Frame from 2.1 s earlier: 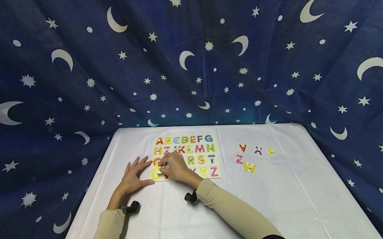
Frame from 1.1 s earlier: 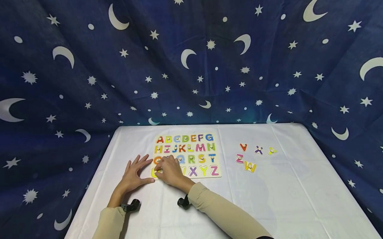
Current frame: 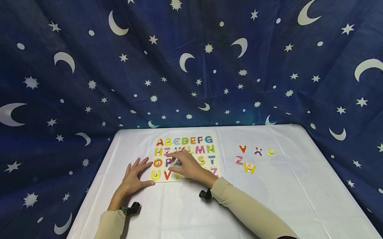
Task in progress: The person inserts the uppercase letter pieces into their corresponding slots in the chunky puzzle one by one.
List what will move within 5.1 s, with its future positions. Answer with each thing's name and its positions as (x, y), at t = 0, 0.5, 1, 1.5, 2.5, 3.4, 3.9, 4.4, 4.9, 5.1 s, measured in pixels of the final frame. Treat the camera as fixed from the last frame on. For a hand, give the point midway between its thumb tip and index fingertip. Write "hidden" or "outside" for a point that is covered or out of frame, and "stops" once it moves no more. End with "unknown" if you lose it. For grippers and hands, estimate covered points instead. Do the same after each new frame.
red letter V piece: (242, 149) (242, 149) (242, 149) (242, 148) (242, 148) (217, 144) (197, 151) (178, 161) (169, 171) (168, 172)
right hand: (168, 163) (206, 147) (239, 143) (245, 148) (245, 148) (218, 144) (198, 150) (178, 161) (168, 171) (167, 173)

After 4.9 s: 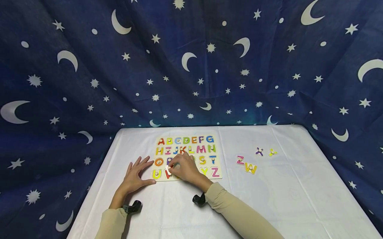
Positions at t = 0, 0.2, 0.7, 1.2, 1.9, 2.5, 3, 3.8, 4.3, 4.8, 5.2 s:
yellow-orange letter W piece: (251, 168) (251, 168) (251, 168) (251, 168) (251, 168) (251, 168) (251, 168) (250, 167) (250, 167) (243, 159) (227, 152)
right hand: (169, 170) (168, 172) (167, 174) (168, 173) (168, 172) (196, 164) (227, 160) (253, 170) (253, 169) (246, 161) (228, 154)

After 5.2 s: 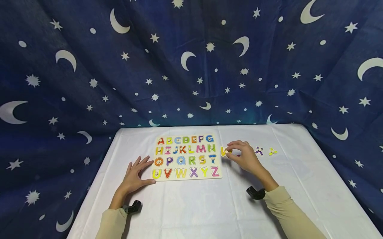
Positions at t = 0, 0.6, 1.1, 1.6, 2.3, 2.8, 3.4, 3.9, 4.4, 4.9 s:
yellow-orange letter W piece: (226, 152) (193, 156) (184, 166) (183, 171) stops
right hand: (227, 154) (194, 159) (182, 169) (180, 173) (181, 174) (180, 174) (198, 163) (225, 155) (250, 147) (262, 151)

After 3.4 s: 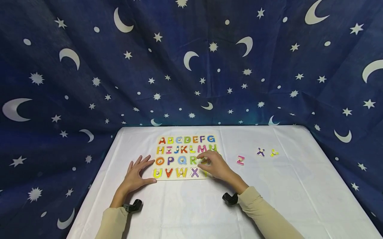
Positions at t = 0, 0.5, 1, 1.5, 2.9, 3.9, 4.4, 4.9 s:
purple letter X piece: (261, 152) (261, 152) (261, 152) (260, 151) (246, 150) (199, 164) (194, 171) (194, 171)
right hand: (199, 163) (226, 156) (252, 148) (264, 152) (250, 150) (202, 165) (195, 173) (196, 173)

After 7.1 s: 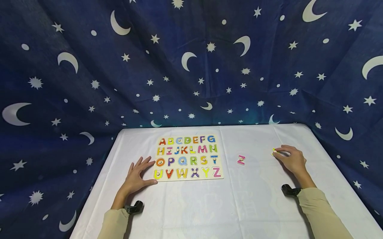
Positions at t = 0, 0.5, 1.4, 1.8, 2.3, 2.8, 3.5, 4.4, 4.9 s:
yellow letter Y piece: (275, 152) (271, 149) (225, 152) (211, 164) (205, 171) stops
right hand: (278, 152) (274, 150) (227, 153) (213, 165) (207, 172) (206, 173) (207, 174) (207, 173) (226, 159)

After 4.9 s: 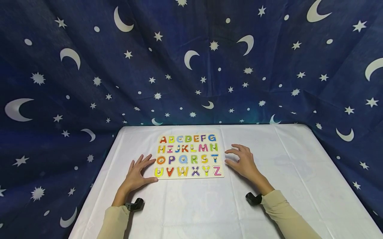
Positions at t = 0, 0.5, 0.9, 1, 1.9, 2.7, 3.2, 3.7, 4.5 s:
pink letter Z piece: (242, 159) (242, 159) (242, 159) (242, 159) (242, 159) (226, 163) (217, 170) stops
right hand: (227, 158) (240, 157) (244, 159) (244, 159) (244, 160) (227, 165) (217, 172) stops

